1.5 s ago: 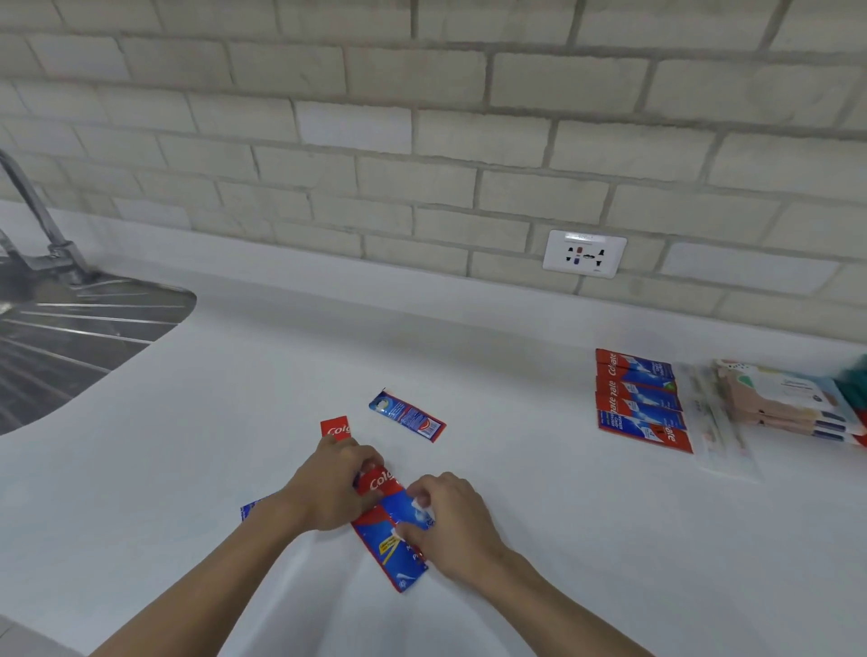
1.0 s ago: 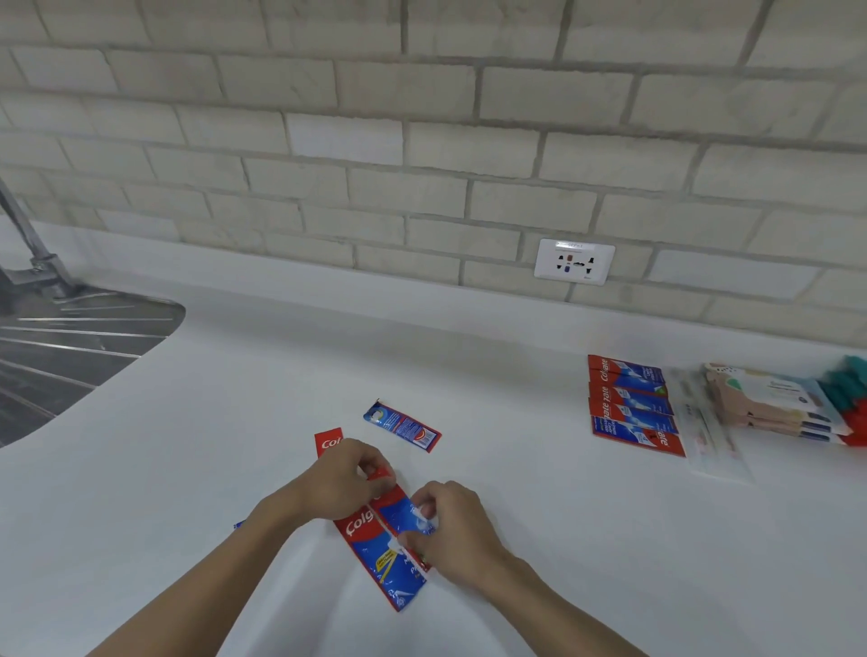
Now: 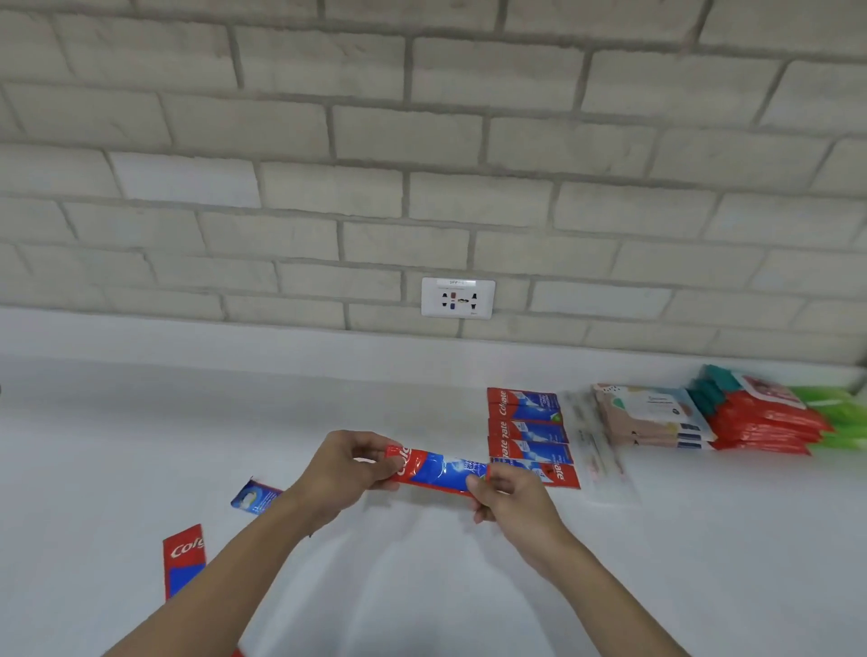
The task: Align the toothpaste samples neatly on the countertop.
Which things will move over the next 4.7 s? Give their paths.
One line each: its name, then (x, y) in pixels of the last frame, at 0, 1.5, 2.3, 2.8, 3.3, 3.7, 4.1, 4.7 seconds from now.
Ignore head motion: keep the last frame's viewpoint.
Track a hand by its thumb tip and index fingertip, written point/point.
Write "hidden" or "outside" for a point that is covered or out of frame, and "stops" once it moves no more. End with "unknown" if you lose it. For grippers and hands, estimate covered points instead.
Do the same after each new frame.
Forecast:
red and blue Colgate sachet: (440, 470) (522, 390) stops
Colgate sachet with yellow mark: (264, 500) (264, 500) (264, 500) (264, 500) (264, 500) (274, 503) (284, 506) (307, 512)
left hand: (400, 461)/(401, 452) (496, 386)/(486, 383) (499, 387)/(489, 386) (488, 385)/(484, 379) (412, 433)/(423, 410) (310, 484)/(330, 450) (240, 513)/(265, 474) (264, 491)/(278, 492)
right hand: (467, 476)/(469, 486) (543, 390)/(546, 379) (550, 388)/(546, 383) (531, 390)/(524, 384) (466, 431)/(454, 419) (368, 493)/(355, 478) (313, 535)/(306, 502) (341, 524)/(334, 511)

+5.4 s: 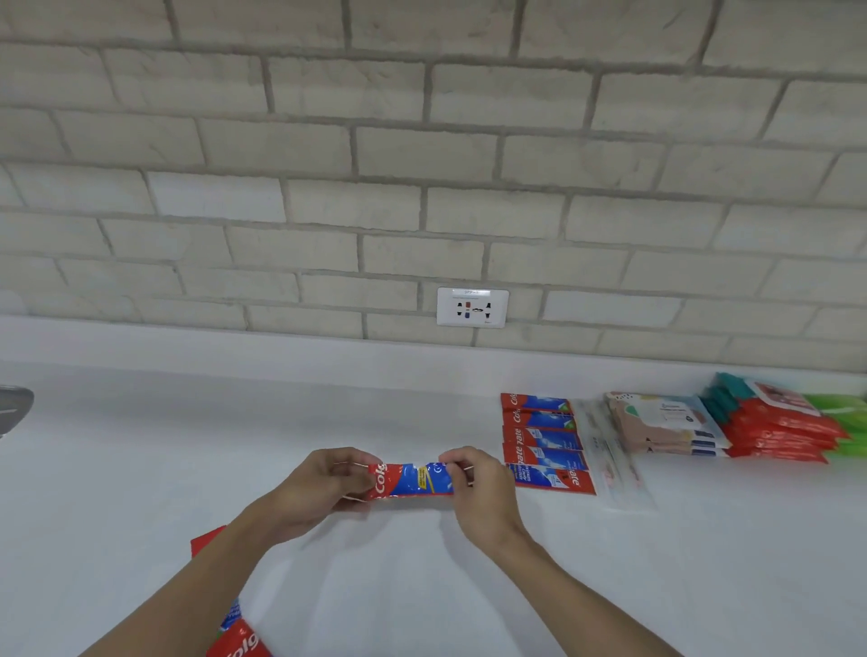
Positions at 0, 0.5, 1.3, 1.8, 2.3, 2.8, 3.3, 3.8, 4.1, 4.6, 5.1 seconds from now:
Colgate sachet with yellow mark: (413, 480) (503, 441) (535, 418) (534, 418) (534, 418) (541, 418) stops
Colgate sachet with yellow mark: (244, 646) (244, 646) (244, 646) (244, 646) (244, 646) (244, 646) (244, 646) outside outside (320, 593) (467, 502)
left hand: (372, 481)/(380, 472) (469, 434)/(457, 429) (510, 412)/(502, 411) (517, 412)/(504, 413) (514, 414)/(495, 411) (488, 425)/(476, 410) (348, 484)/(354, 464) (252, 624)/(269, 592) outside/(271, 618) (309, 570)/(314, 572) (438, 489)/(438, 496)
right hand: (453, 464)/(440, 463) (538, 438)/(538, 427) (556, 416)/(554, 417) (539, 436)/(547, 410) (545, 434)/(549, 409) (527, 421)/(515, 413) (381, 498)/(368, 493) outside/(264, 610) outside/(273, 628) (352, 579)/(354, 580) (502, 505)/(509, 491)

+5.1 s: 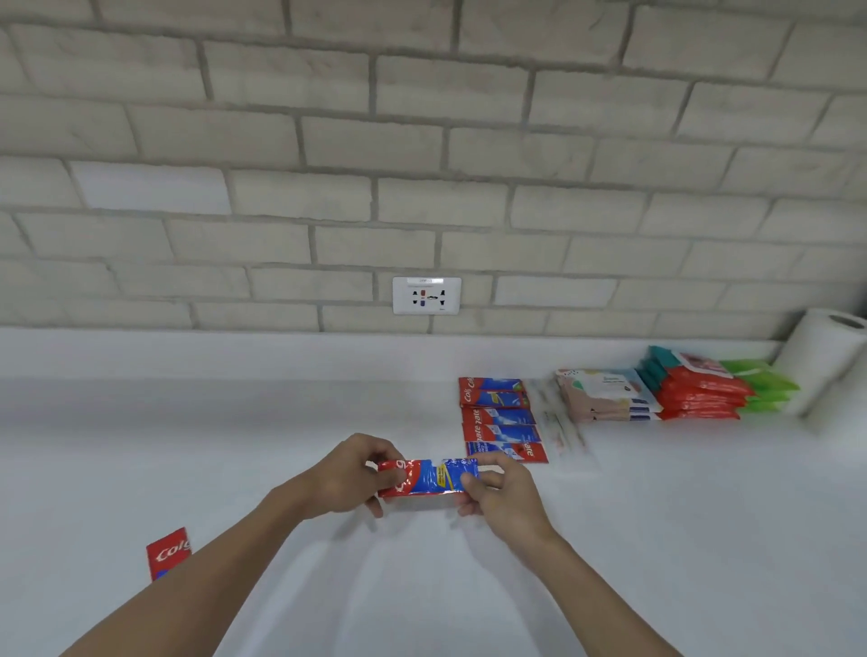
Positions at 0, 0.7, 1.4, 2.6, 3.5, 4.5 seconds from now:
Colgate sachet with yellow mark: (429, 477) (503, 410) stops
Colgate sachet with green corner: (171, 561) (171, 561) (171, 561) (171, 561) (180, 589) (245, 531)
left hand: (402, 469)/(402, 475) (475, 406)/(455, 403) (477, 404)/(462, 402) (429, 421)/(427, 409) (180, 554)/(196, 520) (245, 485)/(248, 482)
right hand: (463, 478)/(469, 465) (538, 415)/(536, 405) (530, 409)/(528, 404) (469, 427)/(459, 416) (203, 599)/(200, 569) (252, 571)/(262, 545)

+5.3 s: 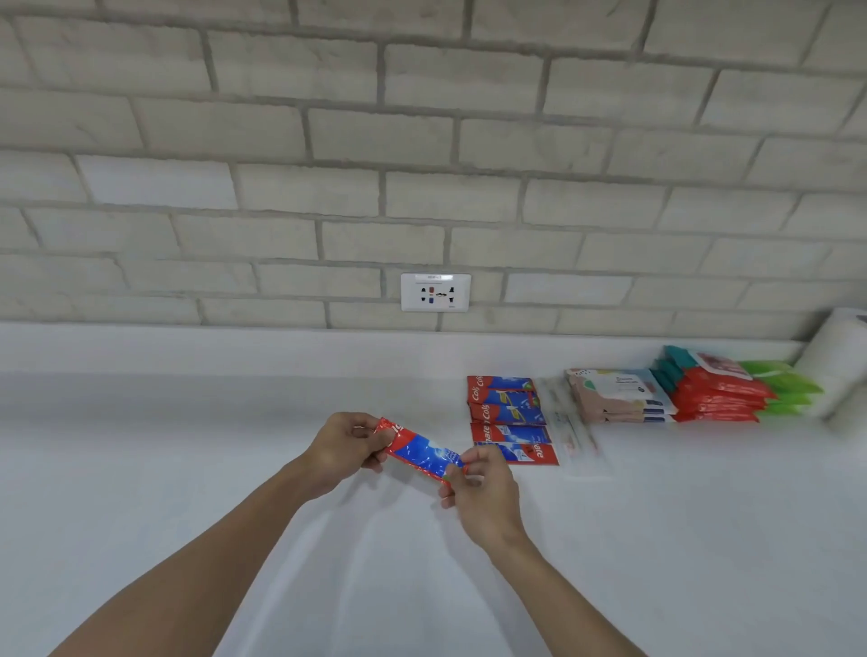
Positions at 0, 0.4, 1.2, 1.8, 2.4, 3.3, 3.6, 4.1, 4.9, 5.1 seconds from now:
Colgate sachet with green corner: (421, 452) (483, 440) (509, 429) stops
Colgate sachet with white lettering: (139, 646) (139, 646) (139, 646) (139, 646) (139, 646) (139, 646) (152, 636) (167, 635) (348, 516) (405, 507)
left hand: (389, 434)/(390, 438) (441, 438)/(446, 438) (476, 423)/(462, 420) (481, 428)/(464, 424) (454, 429)/(451, 417) (174, 596)/(186, 559) (148, 653)/(152, 602) (177, 626)/(184, 592) (332, 499)/(330, 495) (379, 489)/(377, 489)
right hand: (453, 467)/(463, 462) (523, 445)/(527, 442) (537, 427)/(537, 420) (528, 441)/(536, 434) (500, 439)/(492, 428) (225, 593)/(219, 583) (176, 622)/(195, 581) (206, 583)/(200, 580) (355, 550)/(355, 539) (425, 524)/(423, 516)

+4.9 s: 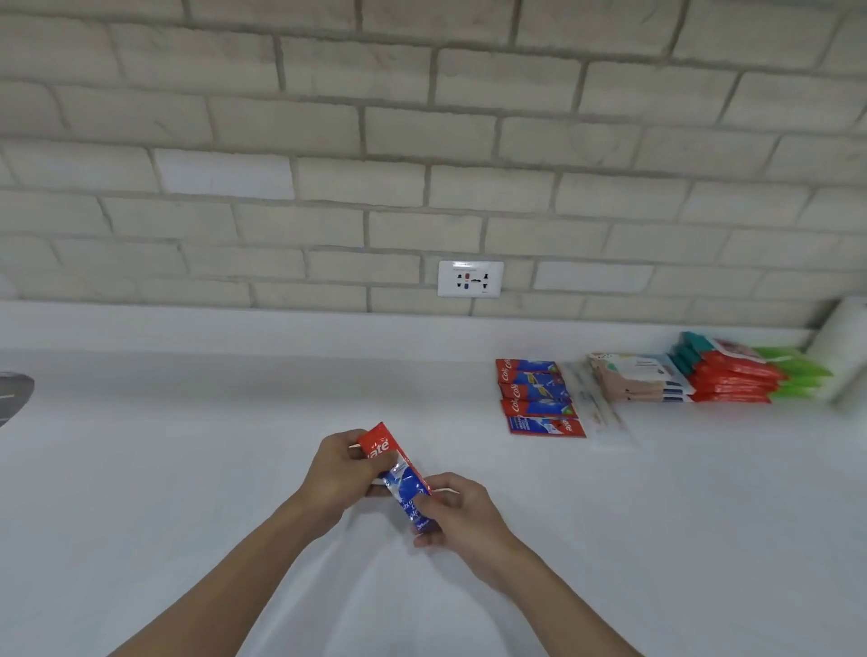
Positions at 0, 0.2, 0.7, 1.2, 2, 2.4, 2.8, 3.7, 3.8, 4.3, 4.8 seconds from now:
red and blue Colgate sachet: (527, 366) (527, 366) (527, 366) (527, 366) (527, 366) (527, 366) (527, 366) (504, 363) (494, 363) (426, 361) (353, 358)
Colgate sachet with yellow mark: (531, 378) (531, 378) (531, 378) (531, 378) (531, 378) (531, 378) (531, 378) (508, 376) (499, 377) (427, 376) (352, 373)
Colgate sachet with white lettering: (400, 477) (452, 470) (528, 446) (544, 426) (545, 424) (542, 423) (551, 422) stops
left hand: (393, 455)/(390, 453) (434, 448)/(431, 449) (504, 434)/(500, 435) (518, 415)/(504, 409) (521, 414)/(503, 408) (508, 394)/(495, 397) (504, 366)/(488, 363) (485, 368)/(477, 366) (474, 368)/(470, 367) (398, 368)/(404, 369) (321, 361)/(327, 359)
right hand: (416, 499)/(413, 491) (476, 479)/(472, 473) (563, 442)/(563, 443) (574, 423)/(578, 410) (569, 413)/(576, 401) (570, 396)/(569, 392) (557, 366)/(552, 362) (538, 374)/(534, 368) (527, 374)/(524, 366) (452, 370)/(453, 363) (375, 370)/(378, 368)

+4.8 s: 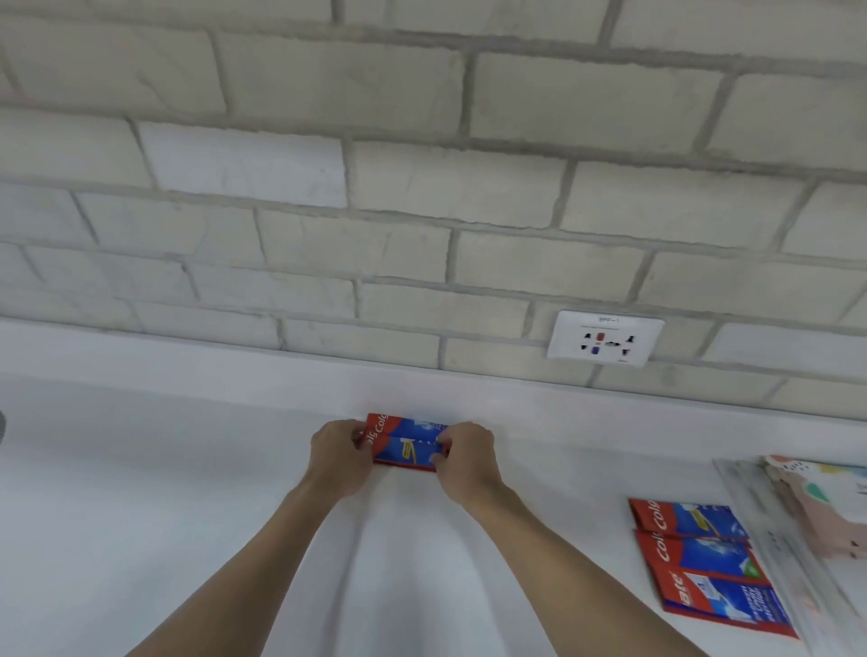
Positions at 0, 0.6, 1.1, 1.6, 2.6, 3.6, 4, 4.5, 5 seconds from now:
red and blue Colgate sachet: (408, 428) (354, 422) stops
Colgate sachet with yellow mark: (405, 451) (350, 444) stops
Colgate sachet with yellow mark: (688, 519) (688, 519) (688, 519) (688, 519) (678, 519) (568, 502) (483, 497) (373, 490) (334, 475)
Colgate sachet with green corner: (702, 554) (702, 554) (702, 554) (702, 554) (693, 553) (575, 536) (487, 530) (369, 523) (324, 506)
left hand: (365, 434)/(372, 428) (307, 431)/(317, 427) (345, 446)/(344, 425) (552, 511)/(548, 488) (641, 528)/(648, 516) (528, 512)/(539, 498) (441, 506)/(448, 487) (320, 499)/(331, 480) (273, 481)/(294, 470)
right hand: (438, 450)/(441, 443) (384, 442)/(386, 432) (433, 473)/(420, 459) (662, 533)/(642, 514) (719, 537)/(719, 506) (603, 515)/(601, 490) (522, 516)/(516, 499) (414, 511)/(407, 506) (370, 491)/(373, 475)

